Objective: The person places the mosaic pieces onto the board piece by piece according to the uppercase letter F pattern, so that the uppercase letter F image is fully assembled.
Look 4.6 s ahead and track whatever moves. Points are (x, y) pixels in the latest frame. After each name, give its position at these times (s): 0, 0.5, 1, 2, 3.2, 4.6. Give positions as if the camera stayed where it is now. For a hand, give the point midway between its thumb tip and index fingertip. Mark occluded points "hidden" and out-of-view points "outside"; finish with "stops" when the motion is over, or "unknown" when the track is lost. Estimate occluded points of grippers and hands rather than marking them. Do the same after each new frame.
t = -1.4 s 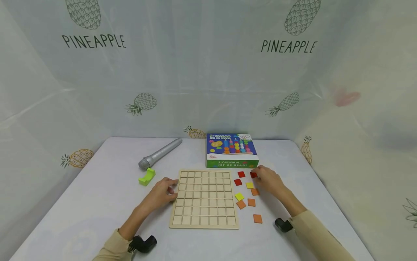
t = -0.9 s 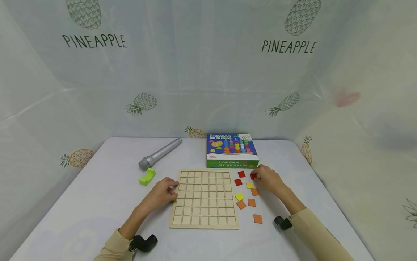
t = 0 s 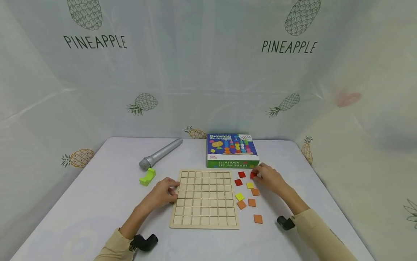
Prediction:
red square tile: (253, 175) (241, 177) (223, 180) (213, 181) stops
right hand: (256, 179) (242, 180) (224, 183) (214, 184) (223, 172) (245, 177)

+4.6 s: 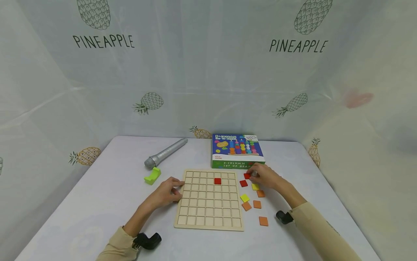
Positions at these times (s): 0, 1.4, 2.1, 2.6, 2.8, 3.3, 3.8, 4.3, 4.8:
red square tile: (247, 175) (236, 177) (220, 178) (211, 180) stops
right hand: (250, 179) (239, 180) (222, 182) (213, 182) (212, 183) (212, 183) (214, 181) (236, 182) (245, 187)

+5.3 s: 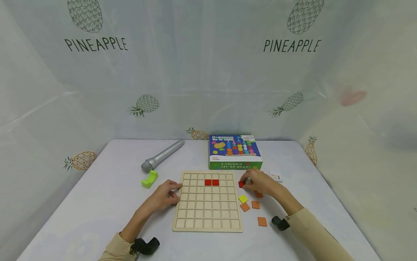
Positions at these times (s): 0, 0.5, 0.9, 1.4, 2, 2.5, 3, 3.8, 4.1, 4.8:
red square tile: (241, 184) (239, 183) (232, 182) (218, 181) (202, 181) stops
right hand: (244, 187) (241, 187) (233, 185) (218, 184) (203, 185) (201, 185) (200, 185) (229, 183) (249, 188) (262, 198)

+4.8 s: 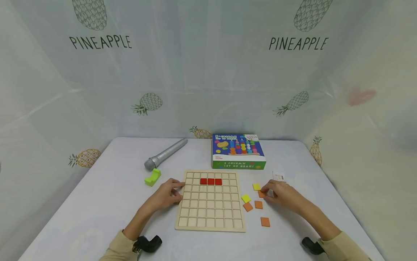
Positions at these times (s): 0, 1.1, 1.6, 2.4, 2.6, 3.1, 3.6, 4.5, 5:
orange square tile: (263, 194) (262, 195) (258, 193) (231, 189) (222, 189) (207, 189) (203, 188) stops
right hand: (266, 198) (265, 199) (262, 196) (232, 193) (223, 193) (207, 191) (203, 191) (215, 189) (243, 198)

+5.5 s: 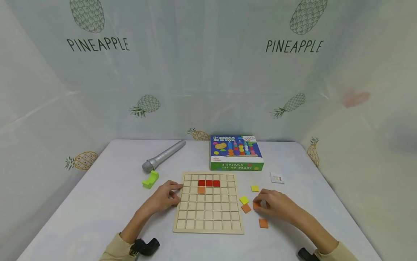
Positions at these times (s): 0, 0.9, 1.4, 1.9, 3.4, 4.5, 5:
orange square tile: (257, 206) (257, 206) (256, 206) (248, 201) (203, 198) stops
right hand: (258, 210) (259, 211) (258, 210) (249, 205) (203, 202) (203, 200) (229, 201)

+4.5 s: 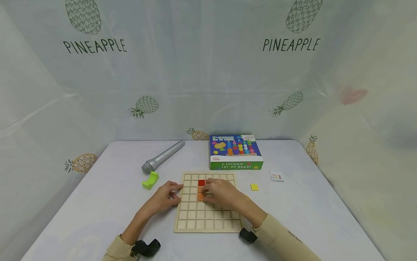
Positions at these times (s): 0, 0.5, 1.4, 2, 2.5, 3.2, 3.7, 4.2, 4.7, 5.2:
orange square tile: (246, 207) (246, 207) (246, 207) (248, 208) (251, 208) (246, 204) (225, 204) (206, 204) (201, 205) (200, 204)
right hand: (203, 200) (229, 200) (247, 212) (249, 213) (252, 212) (247, 208) (225, 207) (207, 208) (201, 208) (201, 208)

